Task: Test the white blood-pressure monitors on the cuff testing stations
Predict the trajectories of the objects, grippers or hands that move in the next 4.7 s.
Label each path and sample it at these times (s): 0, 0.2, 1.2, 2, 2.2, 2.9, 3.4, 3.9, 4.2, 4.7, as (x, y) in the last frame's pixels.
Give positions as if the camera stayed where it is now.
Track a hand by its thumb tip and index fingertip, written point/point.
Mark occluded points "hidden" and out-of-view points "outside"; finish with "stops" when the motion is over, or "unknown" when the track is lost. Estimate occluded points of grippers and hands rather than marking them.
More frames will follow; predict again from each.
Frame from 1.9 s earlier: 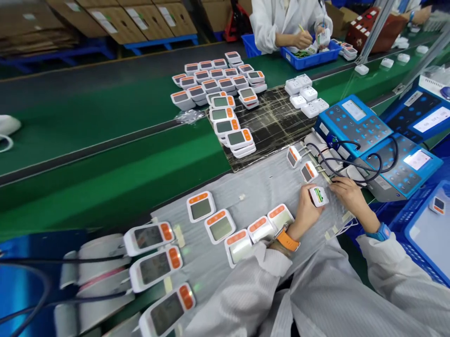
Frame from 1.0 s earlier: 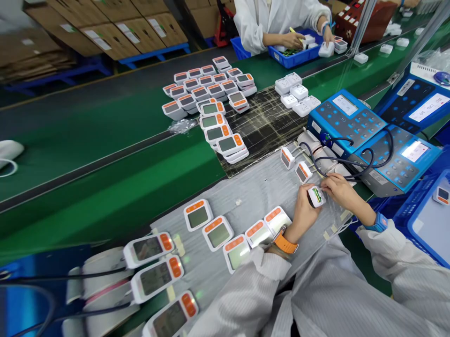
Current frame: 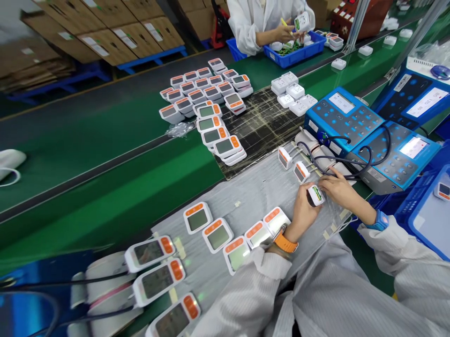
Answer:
white monitor with orange buttons: (315, 196) (315, 195) (315, 195) (316, 195) (298, 209) stops
white monitor with orange buttons: (150, 252) (150, 252) (150, 252) (150, 252) (150, 252) (150, 252) (150, 252) (146, 259) (138, 267) (193, 180)
left hand: (320, 206)/(313, 185) (320, 206)/(313, 185) (321, 206)/(313, 186) (330, 199)/(316, 177) (324, 216)/(317, 197) (243, 266)/(232, 257) (119, 318)/(108, 304) (134, 274)/(145, 261) (129, 273)/(141, 258) (135, 276)/(129, 263)
right hand: (322, 186)/(318, 189) (321, 185)/(320, 189) (324, 191)/(323, 195) (332, 187)/(325, 190) (334, 186)/(326, 188) (281, 197)/(274, 195) (184, 245)/(158, 245) (160, 269)/(143, 250) (140, 269)/(139, 253) (196, 196)/(197, 173)

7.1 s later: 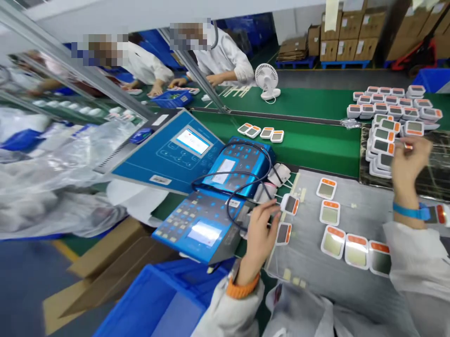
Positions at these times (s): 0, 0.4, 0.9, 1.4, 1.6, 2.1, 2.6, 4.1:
white monitor with orange buttons: (290, 204) (289, 205) (287, 202) (287, 201) (293, 196) (408, 142) stops
white monitor with orange buttons: (245, 128) (245, 128) (245, 128) (245, 128) (245, 128) (245, 128) (245, 128) (440, 208)
white monitor with orange buttons: (253, 132) (253, 132) (253, 132) (253, 132) (253, 132) (253, 132) (253, 132) (377, 200)
left hand: (277, 213)/(281, 209) (277, 192)/(284, 190) (274, 202)/(280, 204) (276, 200)/(281, 201) (278, 198)/(282, 199) (289, 201)/(290, 186) (302, 175)/(300, 165) (376, 190)/(356, 181)

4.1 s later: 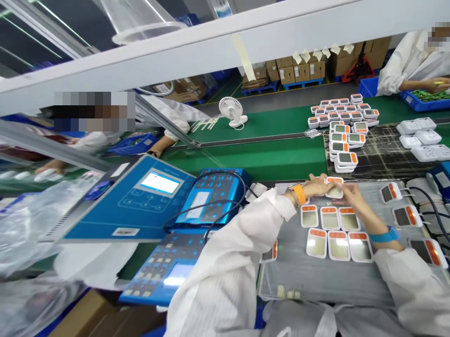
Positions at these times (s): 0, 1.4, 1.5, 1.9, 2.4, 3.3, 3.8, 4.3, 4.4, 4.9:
white monitor with orange buttons: (302, 195) (302, 195) (302, 195) (302, 195) (302, 195) (302, 195) (302, 194) (277, 217) stops
white monitor with orange buttons: (335, 186) (271, 199) (271, 198) (272, 198) (273, 198) (272, 196) (277, 197) stops
left hand: (341, 184)/(327, 181) (269, 194)/(270, 195) (269, 194)/(270, 194) (269, 194)/(271, 195) (269, 203)/(270, 202) (271, 203)/(271, 197) (272, 208)/(274, 191) (268, 214)/(268, 214) stops
right hand: (337, 184)/(342, 184) (278, 188)/(273, 196) (279, 188)/(273, 196) (276, 189)/(273, 198) (277, 189)/(273, 198) (269, 191)/(272, 194) (296, 203)/(302, 191) (275, 207)/(272, 212) stops

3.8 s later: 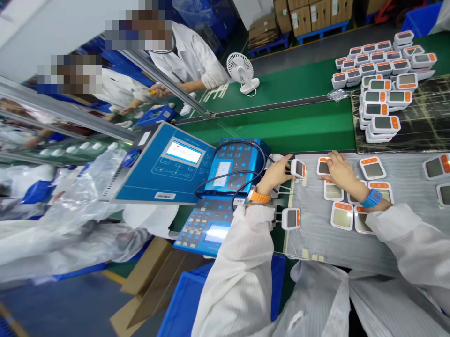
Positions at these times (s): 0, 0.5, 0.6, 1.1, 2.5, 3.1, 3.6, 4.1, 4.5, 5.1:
white monitor with orange buttons: (291, 218) (291, 218) (291, 218) (291, 218) (291, 218) (291, 218) (290, 219) (387, 133) (408, 84) (400, 90)
white monitor with orange buttons: (325, 167) (298, 188) (297, 187) (298, 187) (291, 188) stops
left hand: (292, 179)/(293, 162) (289, 184)/(289, 185) (289, 184)/(288, 185) (289, 184)/(290, 184) (290, 197)/(292, 179) (281, 200)/(283, 185) (280, 219)/(284, 221) (290, 229)/(288, 222) unknown
right hand: (318, 175)/(324, 163) (297, 178)/(293, 183) (297, 177)/(291, 183) (297, 177)/(292, 182) (286, 186)/(291, 178) (312, 207)/(300, 199) (294, 232)/(288, 211) (391, 139)/(389, 128) (411, 80)/(412, 84) unknown

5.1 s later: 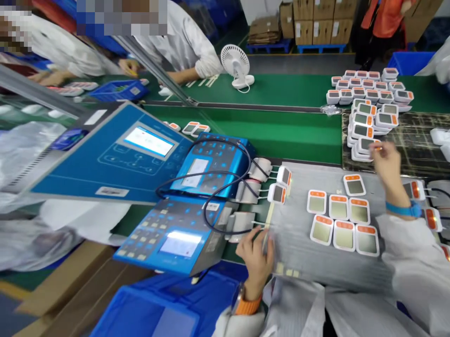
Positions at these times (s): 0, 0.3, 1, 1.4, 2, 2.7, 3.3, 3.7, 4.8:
white monitor with orange buttons: (317, 202) (317, 200) (273, 223) (273, 224) (271, 228) stops
left hand: (267, 236)/(266, 230) (260, 220)/(267, 217) (263, 223)/(264, 225) (263, 222)/(264, 225) (261, 224)/(265, 224) (265, 231)/(266, 233) (270, 242)/(264, 219) (271, 244)/(267, 217) (403, 212)/(402, 200)

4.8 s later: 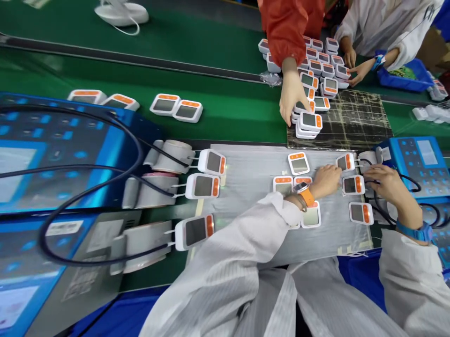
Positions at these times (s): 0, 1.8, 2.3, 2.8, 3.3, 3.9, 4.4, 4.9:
white monitor with orange buttons: (353, 185) (338, 115) (330, 109) (322, 103) stops
white monitor with orange buttons: (188, 110) (188, 110) (188, 110) (250, 103) (282, 162) (291, 166) stops
white monitor with orange buttons: (165, 104) (165, 104) (165, 104) (230, 101) (263, 165) (271, 166) stops
white monitor with orange buttons: (120, 102) (120, 102) (120, 102) (196, 107) (234, 121) (264, 194) (263, 188) (263, 188)
white monitor with orange buttons: (86, 96) (86, 96) (86, 96) (163, 95) (233, 111) (267, 189) (331, 198) (373, 189)
left hand: (341, 184)/(340, 175) (301, 164)/(297, 146) (259, 134)/(250, 120) (220, 121)/(191, 99) (246, 128)/(222, 111) (271, 193)/(253, 181) (301, 203)/(322, 183) (345, 199)/(348, 176)
right hand: (367, 178)/(359, 175) (339, 109)/(341, 116) unknown

